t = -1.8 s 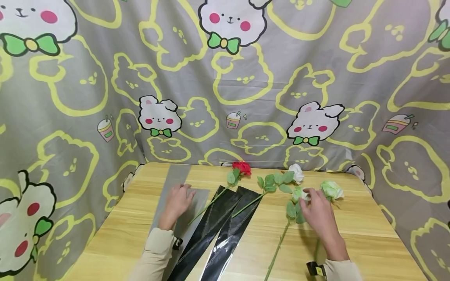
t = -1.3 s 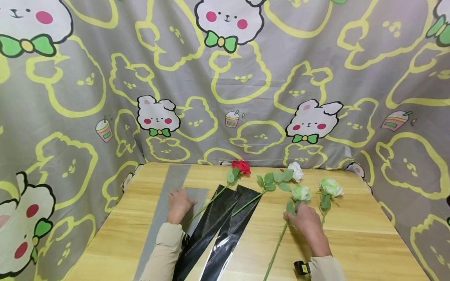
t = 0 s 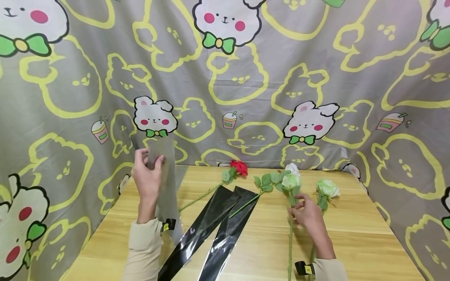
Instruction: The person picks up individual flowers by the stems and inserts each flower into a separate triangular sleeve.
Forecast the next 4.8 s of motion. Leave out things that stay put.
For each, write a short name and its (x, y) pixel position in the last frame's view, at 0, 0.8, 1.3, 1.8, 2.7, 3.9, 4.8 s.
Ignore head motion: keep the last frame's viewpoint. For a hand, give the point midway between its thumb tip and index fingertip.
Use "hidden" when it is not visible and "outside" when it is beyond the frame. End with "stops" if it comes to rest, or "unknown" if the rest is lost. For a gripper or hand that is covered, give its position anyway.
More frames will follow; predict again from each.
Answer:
pale green rose: (292, 208) (301, 182) (300, 165) (302, 133) (305, 104) (257, 141) (241, 158)
translucent gray triangular sleeve: (167, 191) (213, 207) (219, 209) (221, 213) (223, 214) (228, 213) (227, 213)
left hand: (157, 154) (206, 174) (220, 179) (229, 181) (236, 186) (238, 184) (237, 181)
right hand: (294, 205) (302, 180) (308, 152) (312, 119) (311, 95) (260, 132) (257, 143)

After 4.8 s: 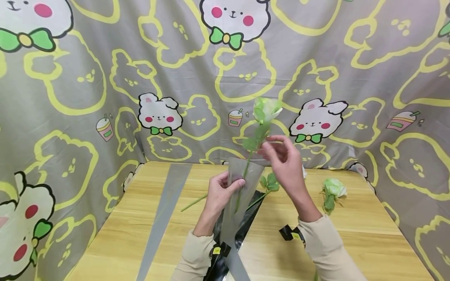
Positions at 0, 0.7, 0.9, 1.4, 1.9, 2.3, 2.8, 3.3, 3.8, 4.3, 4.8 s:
pale green rose: (250, 157) (257, 159) (254, 161) (251, 167) (245, 173) (245, 174) (250, 173) (246, 176) (248, 177) (243, 171) (244, 172)
translucent gray triangular sleeve: (235, 213) (234, 213) (234, 214) (239, 213) (240, 212) (241, 213) (246, 214) (241, 214) (242, 216) (240, 208) (240, 208)
left hand: (244, 180) (247, 184) (247, 183) (247, 182) (247, 180) (248, 182) (239, 171) (238, 171) (240, 172) (231, 169) (231, 164)
right hand: (267, 142) (270, 137) (266, 138) (257, 148) (249, 160) (250, 160) (255, 156) (254, 161) (257, 161) (270, 157) (272, 153)

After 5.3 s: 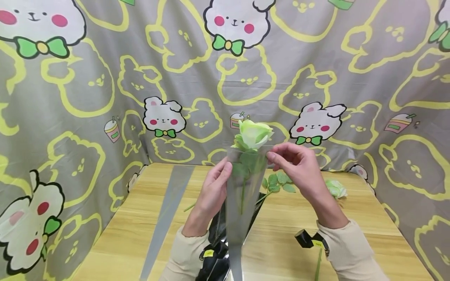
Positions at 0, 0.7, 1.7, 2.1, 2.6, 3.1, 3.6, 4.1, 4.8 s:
pale green rose: (245, 171) (248, 172) (248, 163) (250, 162) (245, 159) (245, 158) (239, 156) (237, 152) (248, 160)
translucent gray triangular sleeve: (240, 204) (242, 204) (245, 192) (246, 194) (244, 193) (247, 191) (244, 187) (241, 182) (246, 189)
left hand: (233, 160) (232, 160) (232, 147) (235, 144) (228, 140) (225, 137) (218, 132) (216, 130) (230, 137)
right hand: (271, 156) (269, 158) (273, 145) (272, 143) (268, 154) (259, 170) (244, 203) (245, 198) (274, 137)

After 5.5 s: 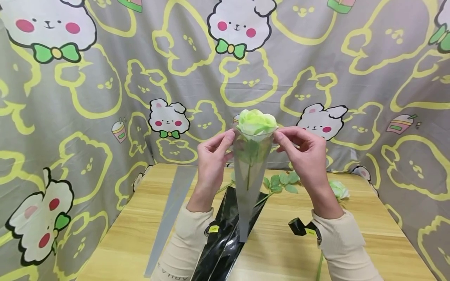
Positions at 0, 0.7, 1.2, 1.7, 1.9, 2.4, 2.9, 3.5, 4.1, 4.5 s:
pale green rose: (250, 159) (250, 163) (250, 164) (252, 163) (252, 167) (255, 167) (255, 165) (251, 161) (258, 162) (263, 164)
translucent gray triangular sleeve: (249, 182) (249, 181) (250, 179) (251, 176) (252, 178) (255, 174) (254, 168) (252, 156) (259, 154) (265, 160)
left hand: (235, 133) (237, 131) (242, 128) (239, 128) (241, 129) (240, 126) (242, 118) (244, 106) (244, 143) (266, 191)
right hand: (277, 134) (274, 132) (275, 130) (280, 128) (277, 129) (285, 125) (287, 119) (284, 106) (282, 100) (288, 99)

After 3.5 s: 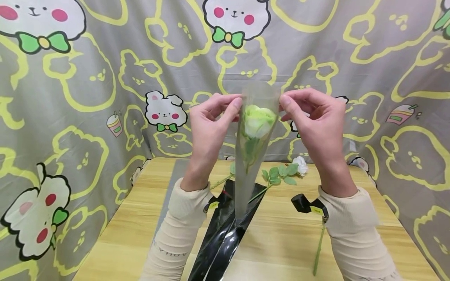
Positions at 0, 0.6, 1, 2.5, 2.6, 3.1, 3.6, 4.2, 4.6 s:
pale green rose: (250, 155) (257, 156) (262, 157) (190, 187) stops
pale green rose: (339, 188) (339, 188) (339, 188) (339, 188) (339, 188) (339, 188) (339, 188) (329, 210) (328, 209)
translucent gray triangular sleeve: (250, 151) (258, 148) (264, 154) (184, 208) stops
left hand: (241, 98) (242, 137) (264, 185) (189, 203) (189, 204) (181, 200) (169, 185) (166, 186) (156, 182)
right hand: (284, 98) (282, 92) (287, 91) (312, 176) (315, 178) (326, 190) unknown

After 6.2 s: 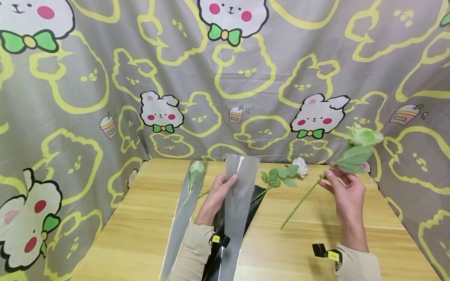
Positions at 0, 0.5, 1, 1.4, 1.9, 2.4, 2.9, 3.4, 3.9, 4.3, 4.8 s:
pale green rose: (327, 173) (357, 162) (363, 162) (342, 160) (327, 161) (303, 165) (288, 167) (277, 175) (281, 179) (285, 182) (277, 187)
translucent gray triangular sleeve: (236, 211) (237, 217) (237, 218) (237, 219) (239, 220) (241, 219) (244, 219) (245, 218) (246, 220) (248, 221) (254, 221)
left hand: (239, 178) (248, 191) (253, 195) (256, 196) (259, 199) (261, 199) (262, 196) (262, 192) (265, 197) (267, 199) (263, 198)
right hand: (331, 170) (359, 161) (366, 161) (348, 159) (333, 159) (307, 164) (292, 169) (281, 174) (302, 162) (301, 166) (292, 168)

